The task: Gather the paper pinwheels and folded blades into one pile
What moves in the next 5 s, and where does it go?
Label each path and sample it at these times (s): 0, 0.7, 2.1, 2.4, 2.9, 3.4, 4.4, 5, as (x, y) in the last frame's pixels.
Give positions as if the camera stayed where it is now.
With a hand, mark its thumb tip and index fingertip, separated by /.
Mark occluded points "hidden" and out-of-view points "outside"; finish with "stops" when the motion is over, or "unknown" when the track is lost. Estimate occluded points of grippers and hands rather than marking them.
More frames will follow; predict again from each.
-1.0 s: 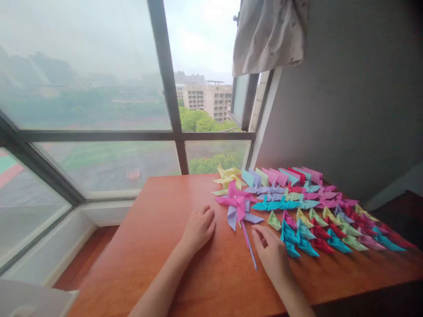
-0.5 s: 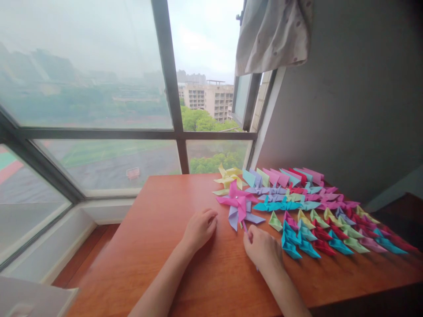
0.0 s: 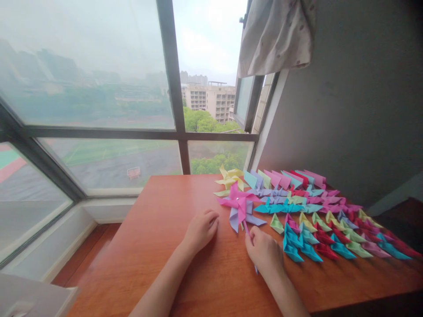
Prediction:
pink paper pinwheel: (239, 201) (218, 183) (154, 182) stops
yellow paper pinwheel: (230, 177) (230, 177) (230, 176) (231, 176) (229, 168) (207, 174) (177, 177) (176, 178)
left hand: (218, 221)/(222, 222) (228, 217)/(229, 222) (153, 197)/(150, 200) (171, 195)/(170, 195) (219, 204)/(221, 205) (217, 197)/(217, 202) (184, 202)/(184, 206) (209, 242)/(209, 248)
right hand: (250, 235)/(251, 242) (228, 219)/(229, 228) (238, 201)/(242, 204) (239, 203)/(241, 208) (237, 199)/(238, 205) (220, 210)/(220, 214) (240, 207)/(237, 206) (258, 252)/(258, 258)

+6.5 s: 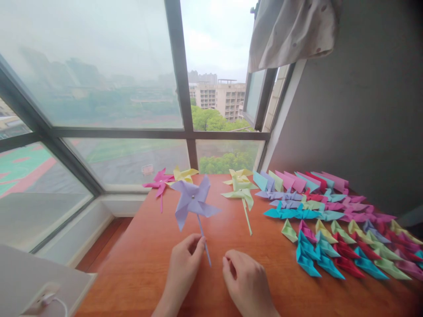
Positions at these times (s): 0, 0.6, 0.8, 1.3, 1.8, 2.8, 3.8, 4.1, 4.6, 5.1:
lavender paper pinwheel: (194, 199) (142, 212) stops
pale green paper pinwheel: (242, 193) (242, 193) (242, 193) (242, 193) (233, 183) (204, 182) stops
yellow paper pinwheel: (240, 178) (240, 178) (240, 178) (240, 178) (240, 178) (238, 178) (140, 221) (133, 247) stops
left hand: (206, 239)/(207, 247) (156, 229)/(157, 241) (163, 230)/(162, 241) (198, 228)/(195, 238) (209, 238)/(209, 245) (208, 241)/(210, 246) (216, 285)/(224, 280) (216, 284)/(225, 279) (226, 268)/(230, 275) (233, 267)/(236, 272)
right hand: (228, 259)/(227, 269) (235, 259)/(234, 270) (237, 255)/(236, 266) (251, 223)/(252, 225) (246, 222)/(246, 224) (246, 202)/(247, 201) (187, 245)/(188, 244) (194, 243)/(196, 244) (245, 245)/(241, 250) (253, 266)/(247, 270)

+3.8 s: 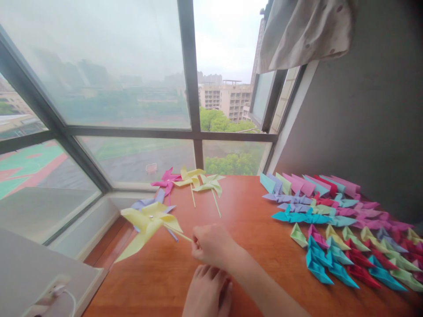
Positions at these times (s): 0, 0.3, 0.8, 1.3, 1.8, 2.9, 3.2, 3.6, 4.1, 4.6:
yellow paper pinwheel: (151, 218) (144, 244) stops
bunch of colorful folded paper boats: (337, 257) (337, 257) (337, 257) (337, 257) (337, 257) (332, 256) (332, 256) (331, 262) (331, 272) (307, 260)
magenta folded paper boat: (317, 237) (317, 237) (317, 237) (317, 237) (317, 237) (303, 227) (301, 225) (302, 226) (283, 228) (283, 228)
left hand: (224, 286)/(232, 281) (225, 284)/(233, 280) (235, 269)/(238, 276) (242, 268)/(245, 274) (271, 284)/(280, 286) (331, 298)/(311, 235) (339, 302)/(314, 233) (345, 314)/(323, 240) (338, 308)/(327, 248) (304, 282)/(305, 240)
right hand: (196, 244)/(196, 243) (203, 243)/(204, 243) (254, 247)/(249, 252) (263, 269)/(255, 272) (392, 286)/(384, 278) (363, 251)/(355, 243) (350, 248)/(343, 235) (343, 251)/(333, 239) (337, 255)/(325, 238) (315, 245)/(304, 230)

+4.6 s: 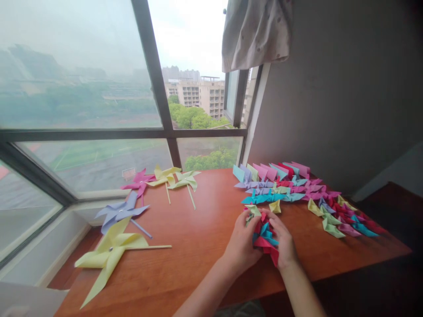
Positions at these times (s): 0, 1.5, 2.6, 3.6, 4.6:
bunch of colorful folded paper boats: (264, 233) (163, 199) stops
magenta folded paper boat: (253, 212) (253, 212) (247, 222) (203, 229) (148, 226)
yellow folded paper boat: (275, 207) hidden (268, 217) (220, 221) (184, 217)
left hand: (263, 251)/(263, 217) (199, 226)/(204, 220) (243, 224)/(246, 228) (208, 235)/(206, 223) (183, 228)/(185, 217)
right hand: (270, 220)/(264, 210) (259, 204)/(256, 199) (266, 219)/(265, 213) (220, 225)/(216, 219) (218, 217)/(215, 206)

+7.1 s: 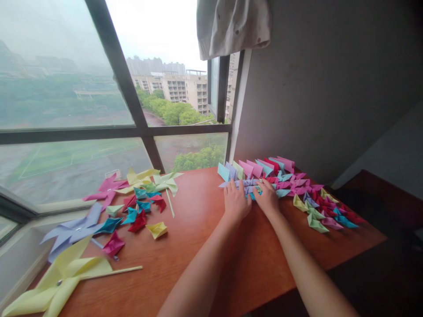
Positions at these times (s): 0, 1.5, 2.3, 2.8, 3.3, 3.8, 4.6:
bunch of blue and lavender paper cranes: (251, 188) (129, 212) stops
pink paper crane: hidden hidden (84, 200) (101, 192) (105, 195) (109, 191) (114, 186)
left hand: (248, 195)/(241, 181) (124, 193)/(122, 182) (185, 231)/(191, 222) (115, 188)/(112, 182) (109, 192)/(109, 190) unknown
right hand: (255, 187)/(254, 182) (148, 182)/(147, 175) (274, 202)/(275, 195) (247, 211)/(245, 204) (247, 213)/(245, 207) (248, 213)/(246, 207) (276, 197)/(274, 190)

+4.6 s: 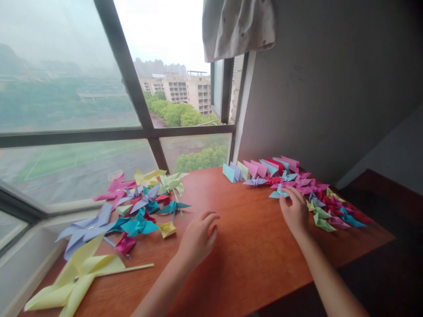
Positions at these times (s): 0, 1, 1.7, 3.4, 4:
lavender paper crane: (255, 181) (252, 182) (163, 183) (149, 194) (149, 194)
bunch of red, pink and light blue paper cranes: (278, 188) (275, 182) (256, 192) (149, 232) (149, 232)
left hand: (214, 226)/(223, 220) (257, 195)/(259, 184) (165, 199)/(160, 183) (258, 267)/(268, 250) (337, 238)/(324, 209)
right hand: (282, 196)/(280, 189) (272, 180)/(270, 180) (259, 184)/(257, 184) (349, 198)/(346, 194) (341, 203)/(336, 198)

